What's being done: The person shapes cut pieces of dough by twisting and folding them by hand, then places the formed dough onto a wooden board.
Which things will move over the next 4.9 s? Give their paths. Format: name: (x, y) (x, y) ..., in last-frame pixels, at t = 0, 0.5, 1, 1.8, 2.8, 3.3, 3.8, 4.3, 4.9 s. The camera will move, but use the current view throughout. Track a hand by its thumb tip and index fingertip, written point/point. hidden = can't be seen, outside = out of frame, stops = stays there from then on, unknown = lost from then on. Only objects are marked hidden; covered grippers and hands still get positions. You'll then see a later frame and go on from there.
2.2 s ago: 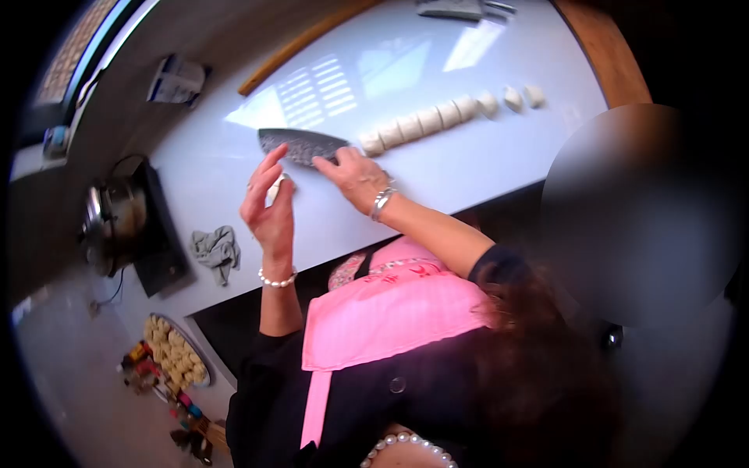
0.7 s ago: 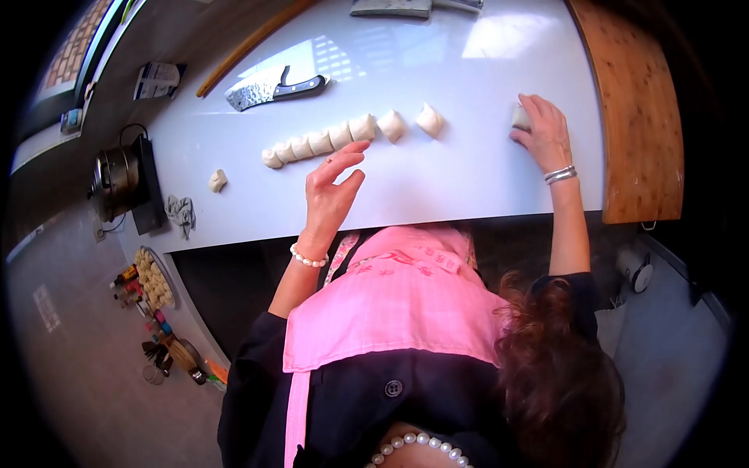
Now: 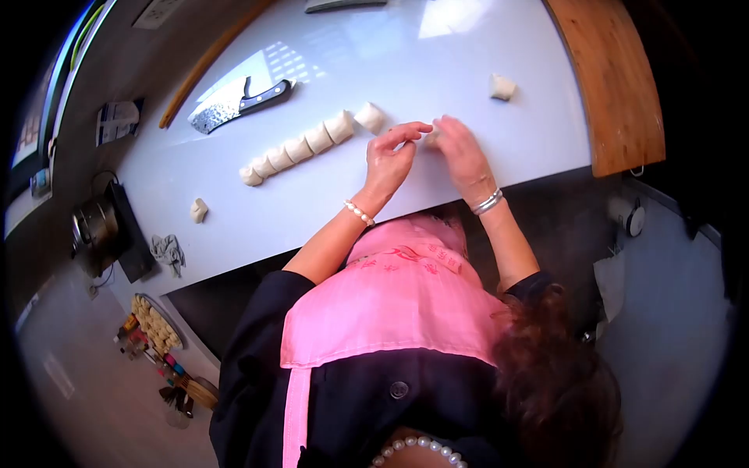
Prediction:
cut dough piece: (432, 139) (447, 159) (449, 148) (451, 148) (456, 148) (466, 150) (537, 194) (456, 120) (431, 62)
left hand: (411, 144)/(422, 137) (426, 158)/(427, 153) (415, 152)/(423, 157) (428, 144)/(435, 147) (433, 151)/(438, 145) (447, 151)/(449, 147) (509, 186)/(504, 165) (457, 120)/(465, 113) (424, 78)/(416, 71)
right hand: (446, 148)/(438, 138) (454, 164)/(463, 151) (477, 171)/(471, 154) (469, 174)/(456, 155) (466, 164)/(475, 149) (487, 160)/(488, 152) (549, 210)/(568, 195) (481, 136)/(485, 100) (437, 81)/(434, 47)

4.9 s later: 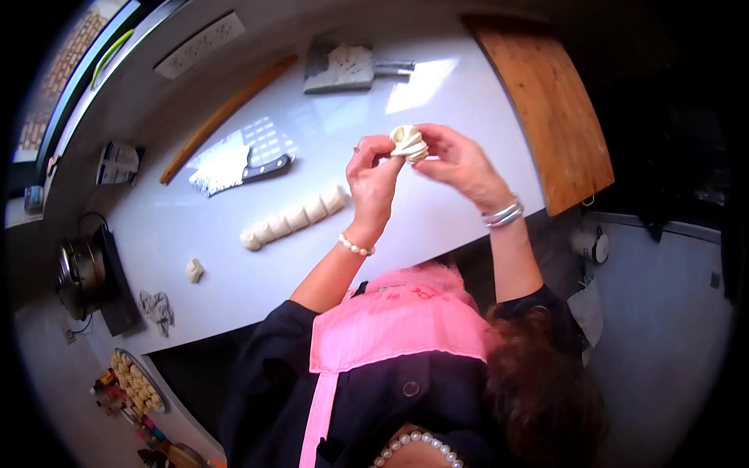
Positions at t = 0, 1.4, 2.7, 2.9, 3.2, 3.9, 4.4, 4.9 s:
cut dough piece: (354, 190) (354, 190) (412, 190) stops
left hand: (402, 155)/(397, 150) (374, 202)/(373, 193) (401, 193)/(403, 185) (400, 195)/(402, 189) (387, 201)/(391, 195) (392, 201)/(402, 199) (400, 202)/(403, 184) (400, 199)/(398, 195)
right hand: (416, 158)/(411, 132) (472, 20)/(477, 12) (420, 186)/(419, 180) (423, 187)/(421, 182) (438, 192)/(429, 183) (433, 202)/(419, 195) (425, 204)/(424, 186) (426, 197)/(426, 193)

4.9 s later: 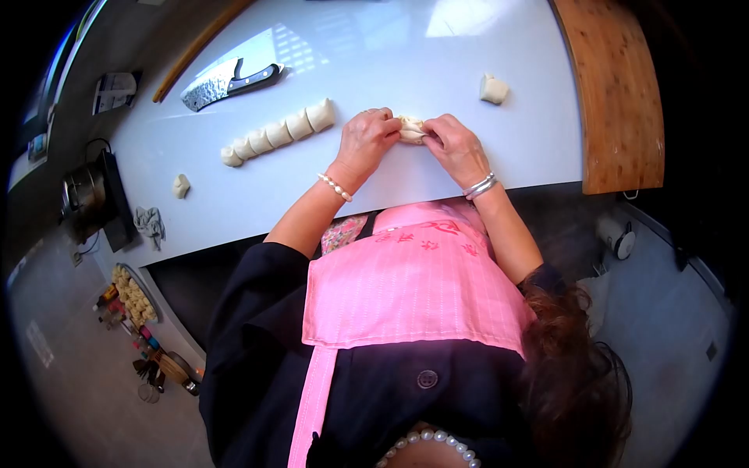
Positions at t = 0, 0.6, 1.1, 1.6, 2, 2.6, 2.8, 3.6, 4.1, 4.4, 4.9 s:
cut dough piece: (411, 130) (466, 116) (452, 75) (475, 56) (573, 21) hidden hidden hidden hidden hidden hidden
cut dough piece: (321, 115) (321, 115) (321, 115) (321, 115) (321, 115) (321, 115) (321, 115) (361, 100) (442, 112) (433, 114) (450, 119)
left hand: (395, 133)/(395, 128) (427, 138)/(416, 124) (439, 91)/(441, 81) (460, 70)/(460, 65) (550, 36)/(556, 16) (458, 70)/(456, 59) (394, 103)/(390, 95) (309, 126)/(307, 111) (412, 116)/(419, 108) (415, 123)/(420, 111) (432, 125)/(436, 115)
right hand: (428, 136)/(429, 131) (509, 137)/(524, 112) (472, 91)/(471, 67) (503, 74)/(487, 49) (566, 23)/(561, 12) outside outside (376, 105)/(363, 90) (488, 120)/(487, 108) (450, 110)/(446, 100) (468, 115)/(463, 105)

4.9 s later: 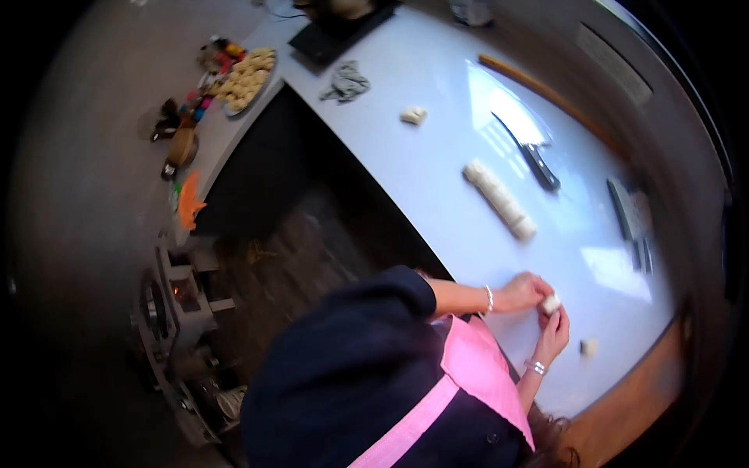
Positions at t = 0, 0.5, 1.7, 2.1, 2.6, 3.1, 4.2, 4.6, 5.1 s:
cut dough piece: (550, 304) (538, 284) (541, 288) (542, 288) (628, 303) (639, 327) (637, 324) (664, 352) (699, 322)
left hand: (543, 297)/(550, 296) (519, 273)/(525, 281) (525, 283)/(536, 279) (531, 279)/(532, 278) (597, 283)/(604, 281) (611, 301)/(621, 291) (621, 314)/(632, 305) (643, 338)/(647, 334) (610, 306)/(616, 298)
right hand: (557, 312)/(559, 304) (536, 304)/(538, 289) (539, 301)/(549, 292) (544, 298)/(548, 293) (619, 318)/(628, 316) (627, 338)/(640, 332) (637, 348)/(649, 333) (652, 342)/(662, 335) (691, 311)/(694, 317)

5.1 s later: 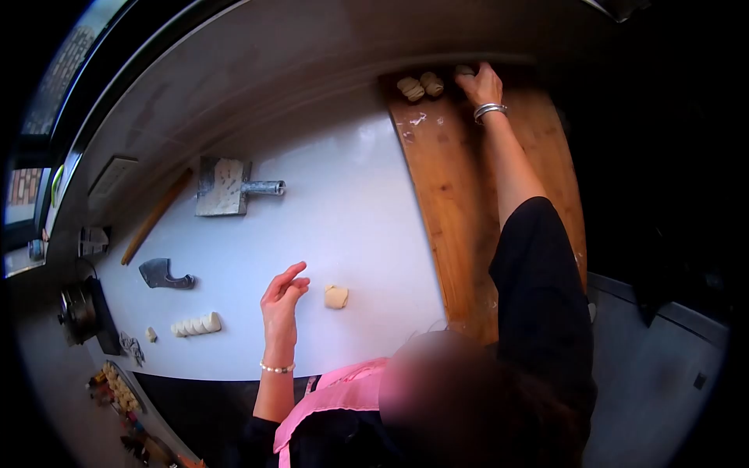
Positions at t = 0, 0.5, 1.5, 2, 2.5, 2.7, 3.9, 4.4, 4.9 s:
cut dough piece: (432, 84) (432, 84) (460, 86) stops
cut dough piece: (466, 73) (472, 77) (484, 86) stops
cut dough piece: (212, 322) (212, 322) (212, 322) (218, 336) (256, 325) (250, 330) (265, 317) stops
left hand: (298, 287)/(299, 269) (291, 293)/(292, 279) (211, 350)/(207, 344) (207, 362)/(204, 357) (237, 330)/(239, 323) (238, 323)/(240, 319) (251, 319)/(257, 318) (253, 325)/(253, 313) (255, 321)/(256, 319)
right hand: (456, 77)/(472, 69) (436, 92)/(433, 65) (252, 330)/(242, 307) (225, 335)/(214, 333) (266, 329)/(247, 322) (258, 330)/(241, 320) (279, 328)/(268, 319) (273, 332)/(267, 317) (275, 322)/(272, 317)

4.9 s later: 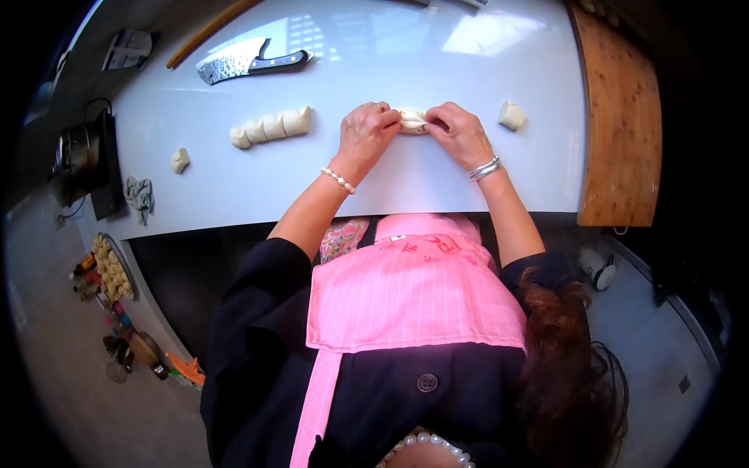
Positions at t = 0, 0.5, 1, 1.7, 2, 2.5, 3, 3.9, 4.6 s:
cut dough piece: (412, 122) (442, 106) (478, 123) (519, 96) (523, 85) (580, 78) (636, 35) outside hidden
cut dough piece: (297, 122) (297, 122) (297, 122) (297, 122) (297, 122) (297, 122) (297, 122) (297, 122) (336, 127)
left hand: (395, 122)/(397, 120) (408, 112)/(412, 103) (461, 132)/(450, 127) (511, 86)/(516, 78) (517, 84)/(520, 79) (569, 81)/(574, 75) (537, 68)/(544, 63) (290, 140)/(286, 128) (266, 185)/(267, 171)
right hand: (430, 125)/(429, 117) (477, 122)/(481, 103) (509, 147)/(529, 130) (539, 110)/(543, 93) (540, 96)/(545, 81) (582, 77)/(587, 66) (631, 33)/(640, 35) (610, 16)/(610, 5) (338, 135)/(322, 118)

